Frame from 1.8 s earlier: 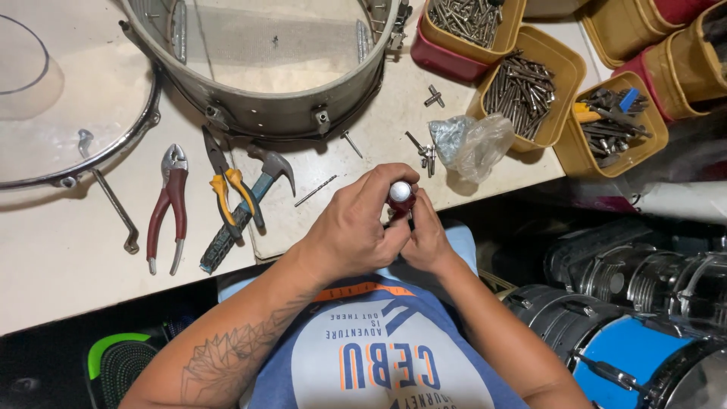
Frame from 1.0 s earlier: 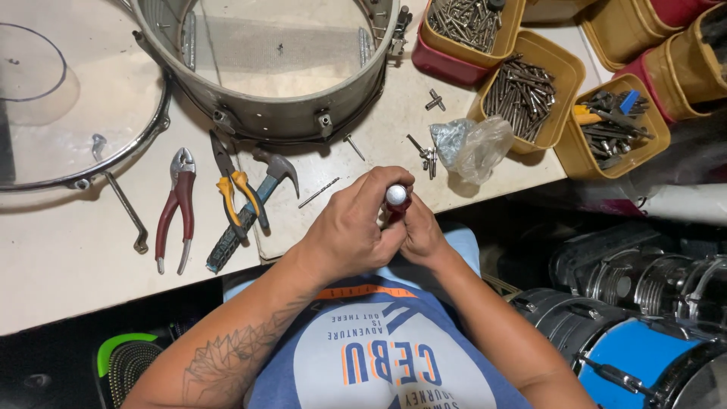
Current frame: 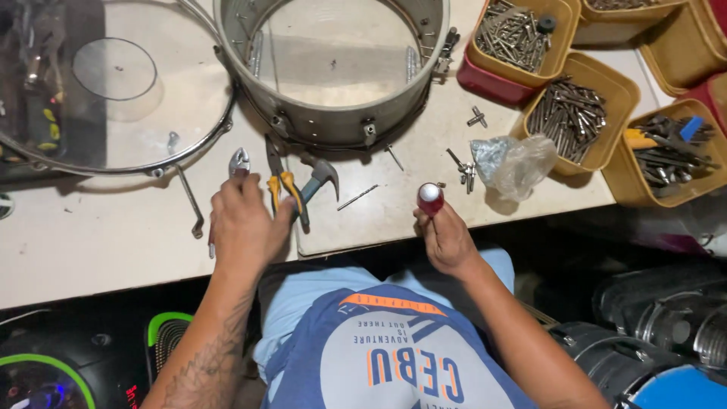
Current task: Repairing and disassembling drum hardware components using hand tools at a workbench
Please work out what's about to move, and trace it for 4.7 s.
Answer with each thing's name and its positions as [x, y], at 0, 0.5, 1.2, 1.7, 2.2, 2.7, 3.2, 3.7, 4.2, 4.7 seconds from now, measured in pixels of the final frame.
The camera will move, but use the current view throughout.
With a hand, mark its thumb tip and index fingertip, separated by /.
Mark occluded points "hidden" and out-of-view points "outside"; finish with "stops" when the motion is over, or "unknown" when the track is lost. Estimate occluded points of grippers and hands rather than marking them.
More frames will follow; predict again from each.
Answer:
red-handled screwdriver: [431, 202] [433, 200] [428, 197] [426, 200] [422, 194] [410, 169] [408, 164] [406, 160] [409, 161] [415, 167]
blue-handled claw hammer: [303, 197] [303, 197] [303, 197] [283, 204] [270, 194] [307, 182] [332, 177] [322, 163] [327, 153] [368, 175]
dark red-handled pliers: [236, 177] [229, 195] [227, 186] stops
yellow and black long-nose pliers: [281, 181] [281, 181] [269, 177] [251, 182] [271, 187] stops
left hand: [289, 204]/[256, 179] [239, 211]/[213, 189] [303, 216]/[290, 185] [278, 217]/[270, 203] [267, 209]/[258, 206] [301, 196]/[306, 186] [328, 191]/[326, 150] [316, 185]/[303, 143] [319, 185]/[312, 143] [342, 208]/[364, 160]
right hand: [426, 217]/[419, 222] [428, 216]/[423, 226] [426, 215]/[422, 225] [427, 216]/[420, 224] [426, 213]/[418, 221] [417, 196]/[412, 204] stops

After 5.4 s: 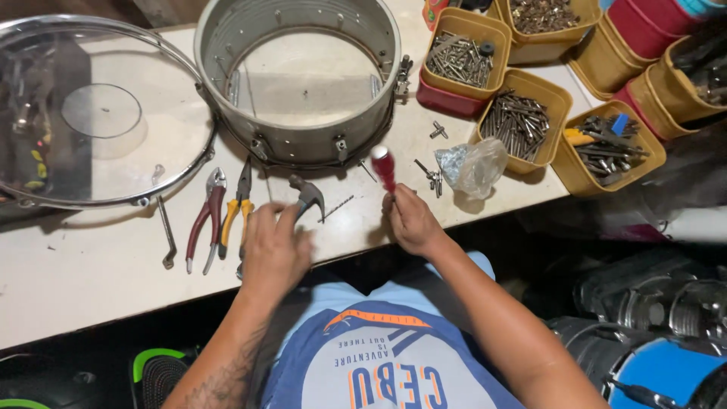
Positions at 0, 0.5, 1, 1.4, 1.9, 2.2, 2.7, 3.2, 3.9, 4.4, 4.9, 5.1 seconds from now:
red-handled screwdriver: [386, 173] [298, 222] [242, 234] [259, 234] [279, 249] [312, 262] [332, 252] [334, 223] [338, 237] [331, 235] stops
rectangular metal drum lug: hidden [433, 232] [463, 272] [475, 286] [463, 276] [461, 280] [449, 280] [439, 274] [440, 275] [433, 276] [431, 279] [427, 279]
left hand: [305, 235]/[300, 210] [309, 212]/[293, 197] [229, 228]/[215, 217] [239, 233]/[228, 213] [281, 262]/[258, 219] [311, 284]/[289, 245] [330, 272]/[315, 236] [323, 232]/[314, 197] [329, 248]/[321, 220] [328, 238]/[315, 216] [325, 242]/[314, 216] [327, 230]/[315, 212]
right hand: [394, 198]/[387, 208] [424, 238]/[427, 213] [463, 293]/[460, 250] [477, 308]/[479, 259] [481, 277]/[448, 249] [476, 275]/[442, 269] [458, 275]/[423, 267] [438, 261]/[411, 253] [418, 284]/[414, 264] [411, 276]/[408, 265] [407, 277]/[405, 272] [405, 276]/[402, 269]

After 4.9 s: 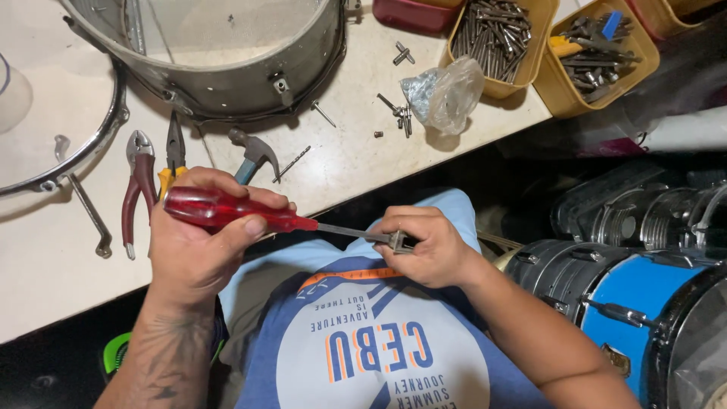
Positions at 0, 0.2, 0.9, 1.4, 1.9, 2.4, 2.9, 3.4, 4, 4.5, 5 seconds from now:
red-handled screwdriver: [273, 218] [271, 214] [150, 202] [222, 222] [335, 191] [388, 126] [378, 150] [364, 182] [341, 182] [312, 181] [306, 173]
rectangular metal drum lug: [401, 242] [397, 243] [431, 249] [411, 201] [408, 211] hidden hidden hidden hidden [338, 142] hidden
left hand: [263, 224]/[244, 193] [260, 210]/[246, 186] [114, 198]/[80, 177] [223, 232]/[187, 185] [381, 202]/[338, 155] [404, 149]/[381, 101] [363, 163]/[378, 128] [364, 172]/[377, 145] [352, 173]/[357, 153] [323, 166]/[322, 147] [320, 163]/[319, 140]
right hand: [373, 244]/[371, 238] [372, 241]/[367, 235] [395, 258]/[398, 260] [428, 176]/[388, 174] [424, 193]/[389, 190] [391, 203]/[370, 165] [354, 174]/[343, 144] [353, 180]/[348, 156] [339, 162]/[341, 143] [336, 146]/[324, 136] [321, 157]/[315, 141]

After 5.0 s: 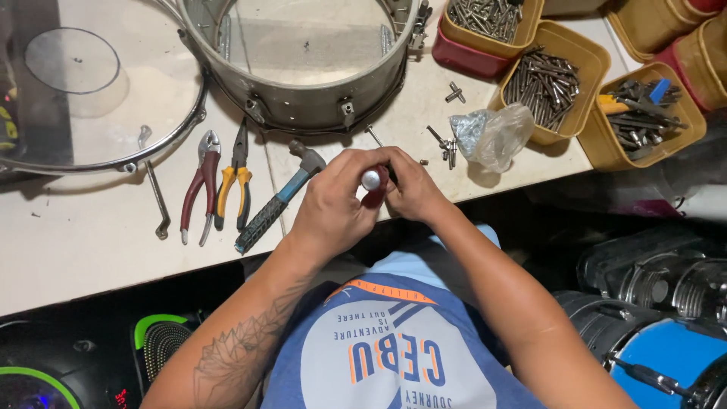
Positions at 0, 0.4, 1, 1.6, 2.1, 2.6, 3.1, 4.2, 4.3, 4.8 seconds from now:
red-handled screwdriver: [374, 185] [377, 189] [386, 186] [380, 175] [384, 173] [383, 177] [430, 201] [391, 166] [372, 162] [381, 166]
blue-handled claw hammer: [282, 197] [282, 197] [282, 197] [298, 181] [286, 192] [327, 213] [309, 184] [288, 203] stops
left hand: [386, 178]/[393, 157] [384, 179]/[398, 159] [392, 180]/[406, 159] [318, 187]/[307, 162] [286, 219]/[276, 194] [321, 256]/[319, 205] [306, 213]/[299, 187] [403, 181]/[397, 141] [388, 174]/[385, 140] [388, 181]/[405, 151]
right hand: [377, 173]/[371, 158] [375, 169]/[369, 161] [386, 171]/[376, 170] [379, 171]/[368, 163] [380, 171]/[374, 177] [390, 180]/[377, 182] [377, 172]/[369, 166] [387, 179]/[378, 170] [379, 175]/[373, 163] [378, 172]/[377, 172]

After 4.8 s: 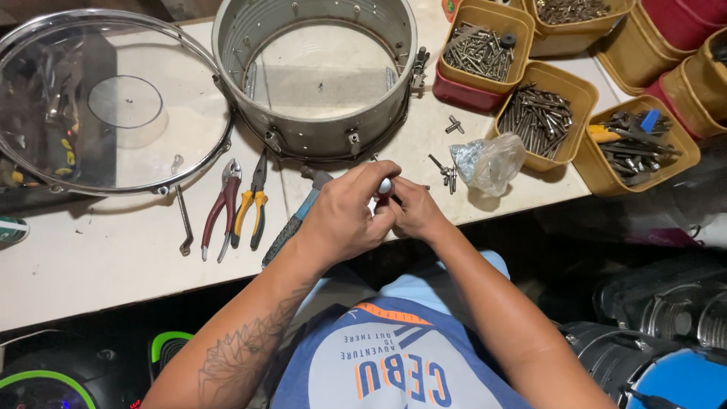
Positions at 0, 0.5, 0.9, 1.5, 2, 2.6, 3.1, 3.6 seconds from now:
red-handled screwdriver: [383, 189] [378, 188] [381, 189] [385, 185] [384, 186] [384, 189] [419, 208] [417, 209]
blue-handled claw hammer: [298, 217] [298, 217] [298, 217] [300, 213] [302, 210] [314, 220] [306, 207] [310, 200]
left hand: [386, 199]/[400, 172] [391, 193]/[391, 173] [395, 195]/[394, 178] [384, 197]/[367, 140] [301, 231]/[290, 215] [292, 275]/[300, 241] [305, 231]/[298, 209] [328, 229]/[318, 196]

